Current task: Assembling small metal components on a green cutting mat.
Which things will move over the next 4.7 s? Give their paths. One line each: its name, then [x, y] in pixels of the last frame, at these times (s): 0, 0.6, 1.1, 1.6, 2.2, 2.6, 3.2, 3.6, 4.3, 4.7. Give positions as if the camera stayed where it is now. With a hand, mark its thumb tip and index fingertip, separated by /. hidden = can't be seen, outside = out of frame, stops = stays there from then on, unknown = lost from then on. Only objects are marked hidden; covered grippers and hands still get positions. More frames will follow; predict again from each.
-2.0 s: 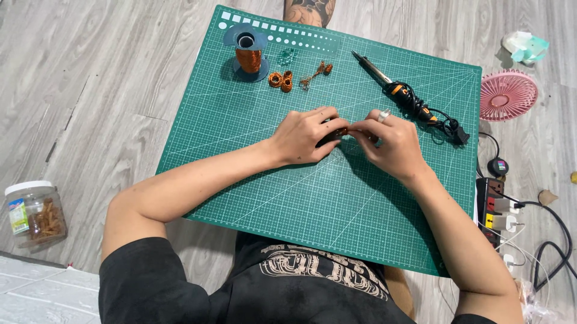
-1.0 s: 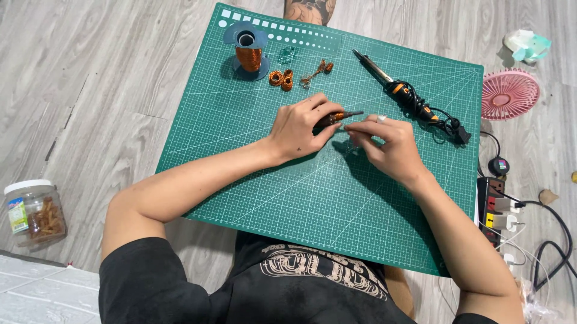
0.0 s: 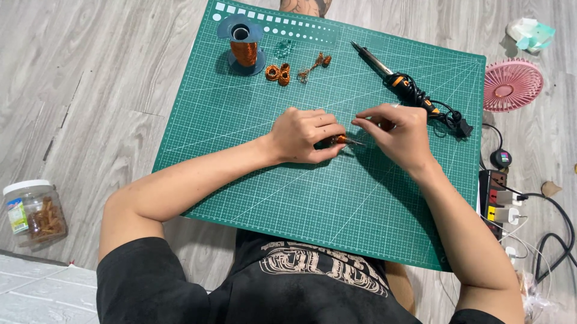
dark motor armature with copper windings and metal shaft: [334, 140] [336, 133] [334, 127] [335, 132] [335, 131] [337, 132] [330, 116] [332, 127] [333, 136] [336, 135]
left hand: [342, 146]/[341, 133] [345, 138]/[347, 126] [340, 133]/[348, 122] [341, 138]/[348, 129] [342, 135]/[346, 122] [346, 137]/[349, 125] [340, 121]/[341, 110] [341, 130]/[341, 117] [340, 141]/[340, 128] [345, 142]/[351, 129]
right hand: [357, 122]/[359, 115] [365, 122]/[370, 116] [366, 133]/[360, 119] [383, 118]/[376, 116] [364, 123]/[357, 117] [365, 124]/[357, 117] [347, 129]/[348, 125] [346, 132]/[346, 128] [351, 126]/[357, 121] [355, 124]/[355, 122]

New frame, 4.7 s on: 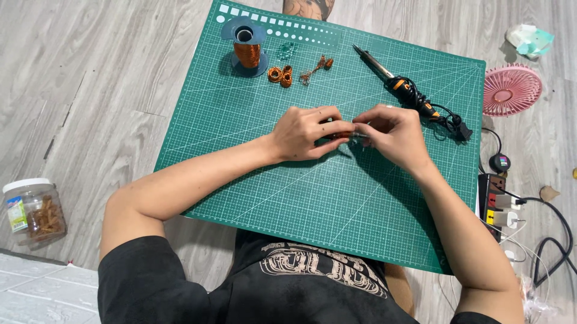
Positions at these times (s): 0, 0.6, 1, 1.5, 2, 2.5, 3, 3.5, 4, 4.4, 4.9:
dark motor armature with copper windings and metal shaft: [337, 135] [334, 119] [332, 126] [335, 131] [335, 134] [332, 117] [333, 127] [336, 137] [332, 119] [334, 131] [339, 133]
left hand: [346, 142]/[353, 129] [344, 127]/[345, 111] [344, 129]/[343, 119] [343, 137]/[341, 124] [343, 144]/[347, 123] [340, 125]/[343, 109] [344, 131]/[339, 122] [344, 145]/[348, 124] [340, 124]/[339, 112] [343, 135]/[340, 125] [349, 141]/[350, 128]

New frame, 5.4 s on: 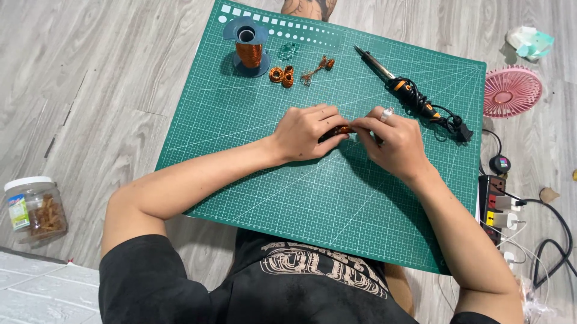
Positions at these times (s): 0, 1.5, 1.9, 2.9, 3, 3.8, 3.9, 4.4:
dark motor armature with copper windings and metal shaft: [336, 131] [319, 117] [327, 119] [327, 113] [325, 114] [328, 113] [330, 116] [329, 127]
left hand: [347, 138]/[345, 124] [328, 123]/[331, 110] [334, 125]/[337, 112] [336, 120]/[336, 107] [335, 121]/[336, 106] [336, 119]/[337, 105] [337, 121]/[338, 107] [340, 130]/[336, 120]
right hand: [356, 126]/[355, 123] outside/[365, 311] outside/[353, 303] [366, 117]/[388, 75] [355, 120]/[367, 80] [344, 123]/[342, 117] [344, 122]/[344, 118] [348, 120]/[347, 113]

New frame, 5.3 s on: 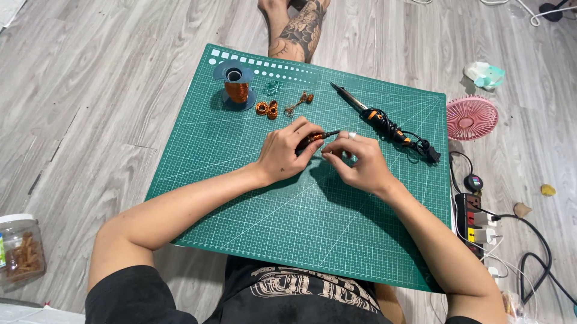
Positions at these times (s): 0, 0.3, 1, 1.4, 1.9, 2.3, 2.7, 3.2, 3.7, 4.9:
dark motor armature with copper windings and metal shaft: [311, 140] [318, 144] [316, 150] [309, 136] [313, 146] [315, 150] [314, 151] [314, 148] [319, 155] [317, 144]
left hand: [321, 142]/[320, 133] [323, 148]/[323, 139] [322, 160]/[328, 139] [317, 140]/[318, 127] [324, 149]/[320, 142] [327, 154]/[324, 145] [326, 153]/[321, 148] [327, 150]/[320, 142] [329, 160]/[323, 150] [324, 149]/[326, 137]
right hand: [325, 156]/[328, 152] [327, 148]/[330, 144] [334, 141]/[333, 140] [327, 147]/[322, 143] [331, 142]/[331, 138] [334, 142]/[336, 137] [337, 147]/[338, 144] [341, 146]/[338, 147] [338, 143]/[341, 138] [338, 141]/[335, 139]

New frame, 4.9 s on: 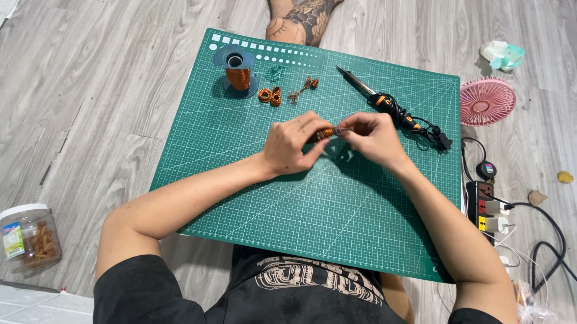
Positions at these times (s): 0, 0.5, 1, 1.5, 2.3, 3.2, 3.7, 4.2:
dark motor armature with copper windings and metal shaft: [320, 135] [309, 125] [318, 146] [323, 136] [320, 128] [308, 120] [311, 124] [319, 134]
left hand: [327, 141]/[329, 128] [322, 127]/[318, 118] [332, 151]/[329, 142] [329, 146]/[329, 128] [327, 137]/[332, 115] [323, 125]/[317, 104] [323, 130]/[322, 113] [334, 145]/[331, 120]
right hand: [342, 133]/[339, 130] [326, 145]/[319, 137] [338, 131]/[340, 126] [345, 131]/[340, 125] [335, 134]/[334, 129] [329, 141]/[322, 132] [346, 124]/[339, 115] [352, 123]/[348, 117]

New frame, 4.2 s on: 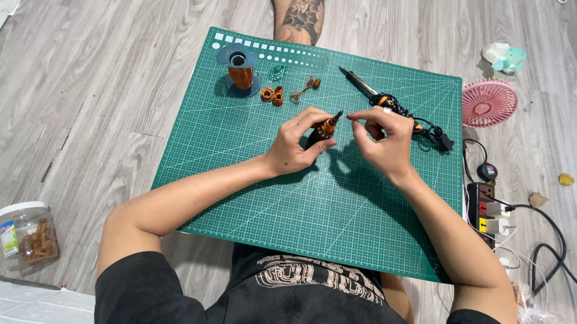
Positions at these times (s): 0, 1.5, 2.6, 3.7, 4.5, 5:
dark motor armature with copper windings and metal shaft: [322, 133] [336, 163] [335, 159] [306, 109] [303, 103] [303, 104]
left hand: [336, 144]/[334, 119] [338, 187]/[340, 185] [338, 182]/[338, 180] [321, 114]/[311, 100] [308, 102]/[300, 91] [312, 104]/[302, 92]
right hand: [355, 123]/[351, 116] [355, 111]/[354, 108] [356, 116]/[360, 100] [378, 102]/[389, 92] [335, 133]/[335, 121] [360, 119]/[359, 113]

